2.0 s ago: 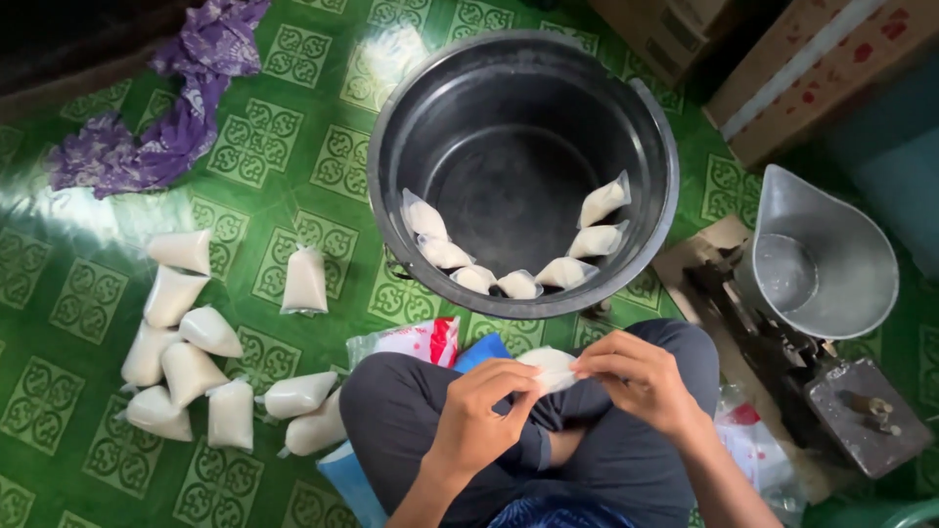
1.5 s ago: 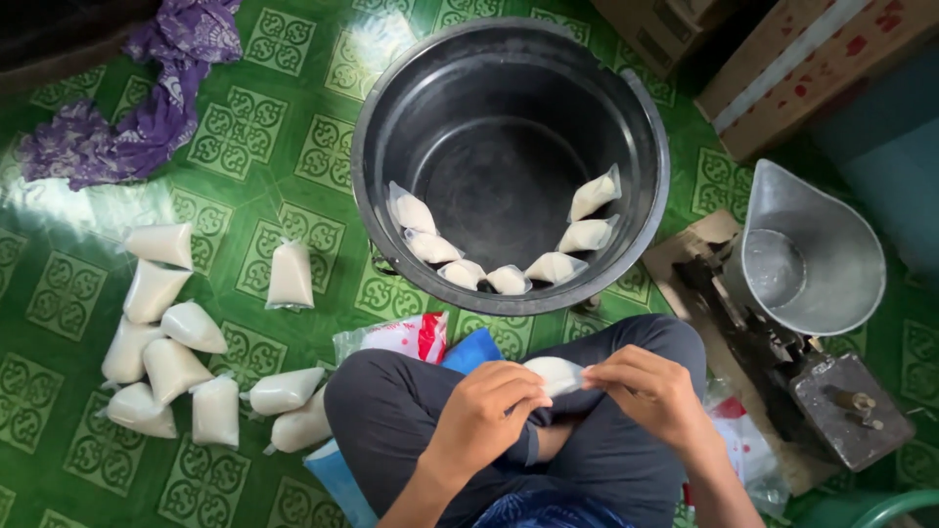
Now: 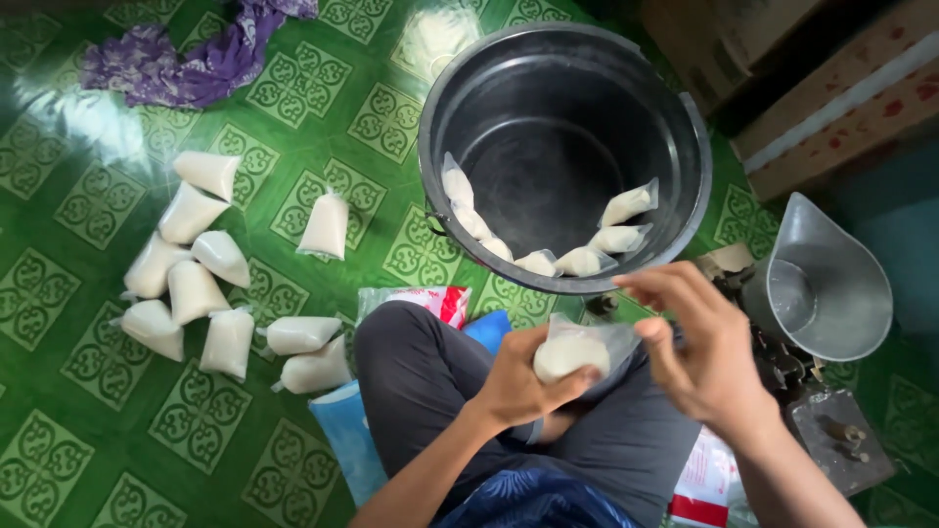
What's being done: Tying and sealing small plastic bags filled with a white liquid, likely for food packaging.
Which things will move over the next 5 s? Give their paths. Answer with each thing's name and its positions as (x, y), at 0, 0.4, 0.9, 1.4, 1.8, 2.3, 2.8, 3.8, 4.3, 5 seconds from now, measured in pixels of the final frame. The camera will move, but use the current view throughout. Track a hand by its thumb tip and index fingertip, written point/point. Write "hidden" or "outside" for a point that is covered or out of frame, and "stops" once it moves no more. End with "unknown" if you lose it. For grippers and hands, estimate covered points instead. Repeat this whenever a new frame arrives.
small clear plastic bag with white filling: (575, 353) (568, 373) (620, 407) (597, 355) (584, 344) (576, 324) (620, 307) (550, 338) (534, 355) (632, 395)
left hand: (591, 378)/(587, 347) (599, 391)/(594, 367) (632, 438)/(613, 410) (604, 378)/(588, 359) (594, 367)/(577, 348) (591, 348)/(577, 314) (602, 351)/(597, 267) (576, 366)/(565, 332) (567, 377)/(560, 346) (644, 428)/(636, 391)
right hand: (629, 317)/(621, 285) (590, 337)/(606, 338) (633, 355)/(682, 361) (684, 343)/(669, 309) (636, 372)/(706, 363) (597, 359)/(553, 337) unknown

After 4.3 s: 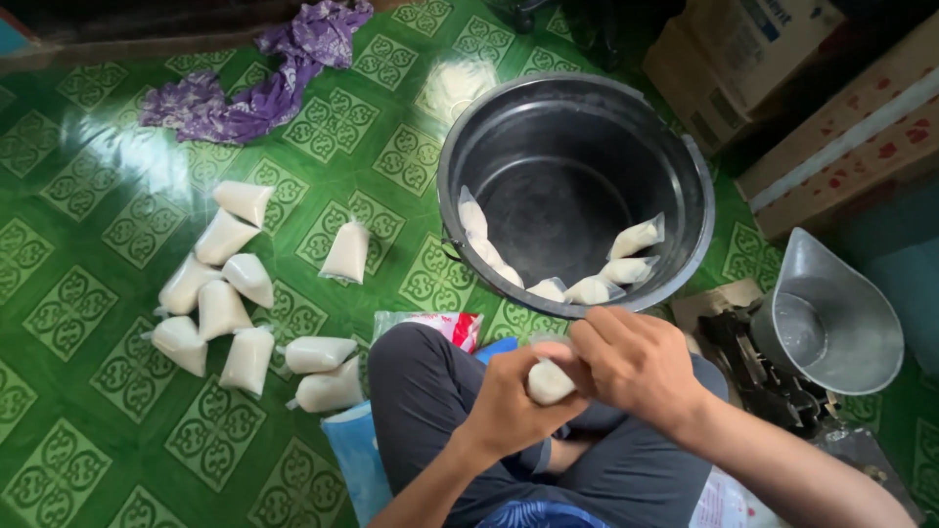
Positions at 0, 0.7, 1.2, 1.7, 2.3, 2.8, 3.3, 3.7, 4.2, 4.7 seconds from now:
small clear plastic bag with white filling: (550, 377) (646, 418) (503, 358) (420, 352) (415, 349) (419, 352) (430, 353) (437, 350) (441, 341) (438, 337)
left hand: (582, 402)/(575, 370) (658, 452)/(650, 416) (518, 363)/(520, 345) (426, 339)/(423, 337) (419, 342)/(414, 335) (430, 357)/(409, 303) (421, 352)/(411, 342) (434, 353)/(413, 346) (422, 343)/(421, 340) (418, 334)/(420, 347)
right hand: (546, 335)/(585, 347) (657, 373)/(715, 394) (507, 346)/(530, 342) (437, 339)/(431, 312) (438, 327)/(431, 328) (431, 326)/(428, 330) (432, 331)/(426, 337) (443, 340)/(432, 343) (444, 362)/(430, 319) (460, 344)/(463, 349)

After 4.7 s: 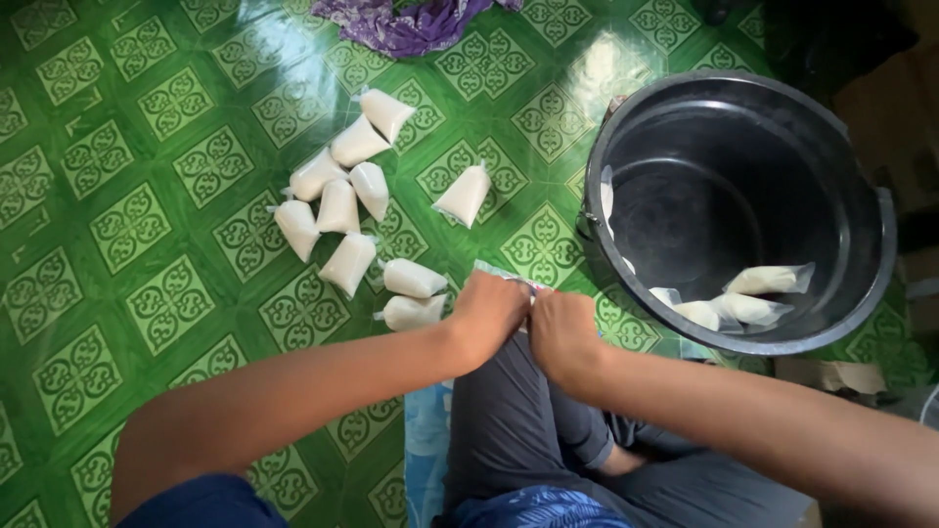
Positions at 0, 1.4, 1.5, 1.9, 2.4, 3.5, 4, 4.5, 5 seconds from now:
small clear plastic bag with white filling: (528, 307) (567, 365) (568, 362) (558, 380) (557, 354) (558, 402) (567, 414) (552, 348) (539, 323)
left hand: (511, 297)/(508, 309) (538, 367)/(543, 338) (529, 362)/(549, 321) (538, 374)/(537, 350) (523, 343)/(525, 341) (527, 388)/(515, 389) (534, 406)/(523, 413) (521, 337)/(518, 342) (525, 331)/(507, 308)
right hand: (548, 322)/(548, 328) (579, 379)/(609, 372) (576, 372)/(601, 359) (580, 367)/(591, 368) (577, 342)/(583, 342) (569, 390)/(573, 370) (590, 423)/(593, 401) (574, 361)/(588, 357) (562, 310)/(563, 312)

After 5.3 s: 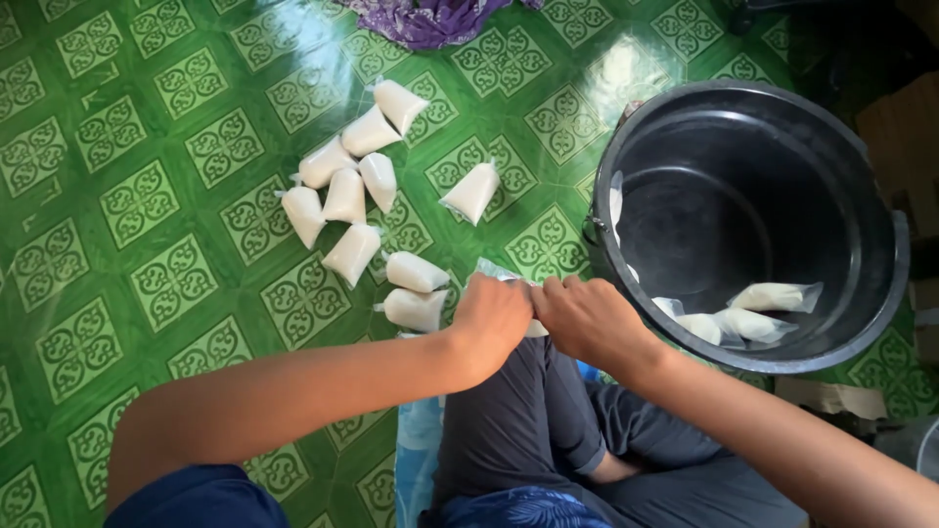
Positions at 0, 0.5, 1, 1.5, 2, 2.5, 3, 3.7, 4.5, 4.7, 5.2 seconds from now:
small clear plastic bag with white filling: (536, 324) (530, 328) (543, 368) (543, 379) (556, 399) (557, 376) (554, 361) (596, 355) (894, 401) outside outside
left hand: (508, 306)/(510, 318) (495, 313)/(492, 326) (514, 356)/(505, 365) (525, 363)/(512, 406) (551, 383)/(540, 433) (551, 370)/(562, 411) (547, 362)/(552, 390) (587, 349)/(563, 361) (836, 380)/(792, 375) outside outside
right hand: (554, 304)/(557, 308) (555, 312)/(548, 313) (561, 355)/(578, 366) (565, 362)/(589, 399) (567, 382)/(602, 419) (575, 370)/(588, 405) (573, 364)/(562, 392) (598, 371)/(594, 367) (745, 394)/(753, 410) (823, 440)/(798, 429) (896, 449)/(909, 464)

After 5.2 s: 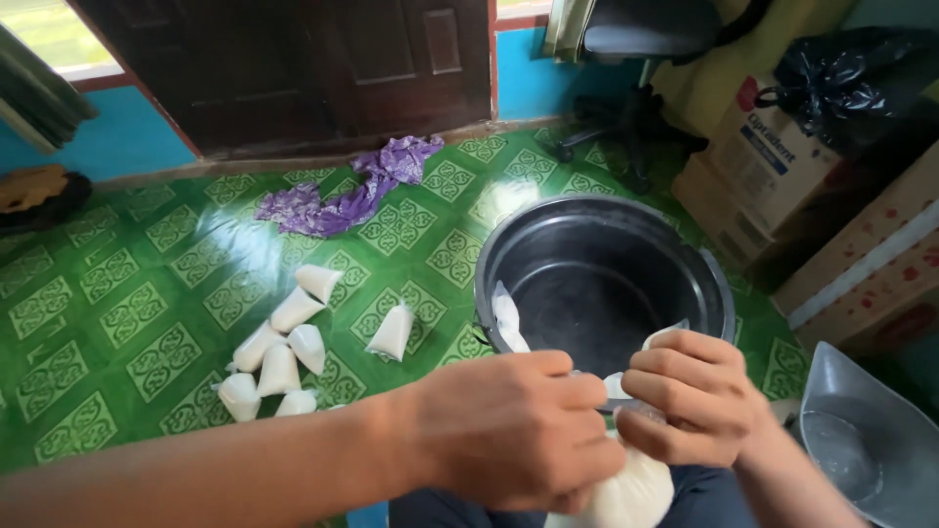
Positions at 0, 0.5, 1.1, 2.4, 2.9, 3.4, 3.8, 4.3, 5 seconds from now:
small clear plastic bag with white filling: (622, 487) (549, 444) (549, 451) outside (717, 458) (728, 503) (716, 506) (730, 527) outside
left hand: (598, 465)/(576, 456) (529, 424)/(504, 418) (540, 436)/(523, 464) (855, 486)/(835, 508) (689, 442)/(686, 438) (699, 485)/(693, 499) (702, 485)/(699, 503) (715, 499)/(721, 522) (745, 527)/outside
right hand: (616, 408)/(623, 415) (583, 405)/(569, 397) (558, 437)/(590, 443) (830, 469)/(836, 473) (755, 472)/(767, 472) (775, 505)/(762, 520) (765, 514)/(746, 515) outside outside

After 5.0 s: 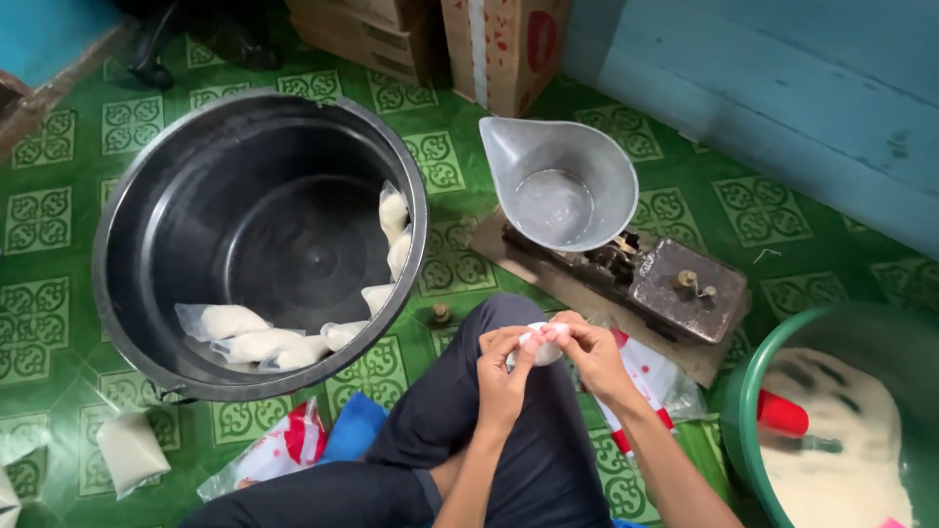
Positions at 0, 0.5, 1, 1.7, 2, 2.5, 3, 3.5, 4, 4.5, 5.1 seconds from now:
small clear plastic bag with white filling: (541, 346) (541, 355) (539, 358) (537, 362) (541, 365) (540, 360) (534, 355) (534, 355) (539, 362) (529, 362) (538, 361)
left hand: (535, 345)/(542, 343) (534, 348)/(542, 341) (544, 349)/(544, 349) (547, 358)/(532, 330) (544, 355)/(537, 331) (551, 354)/(536, 335) (545, 357)/(535, 346) (545, 355)/(542, 352) (544, 363)/(533, 366) (530, 366)/(516, 361) (543, 363)/(528, 366)
right hand: (557, 337)/(545, 336) (548, 347)/(560, 321) (546, 347)/(546, 338) (545, 356)/(543, 349) (547, 350)/(548, 356) (560, 350)/(551, 360) (549, 355)/(554, 362) (541, 360)/(549, 361) (549, 353)/(554, 360) (548, 358)/(552, 359) (551, 361)/(559, 359)

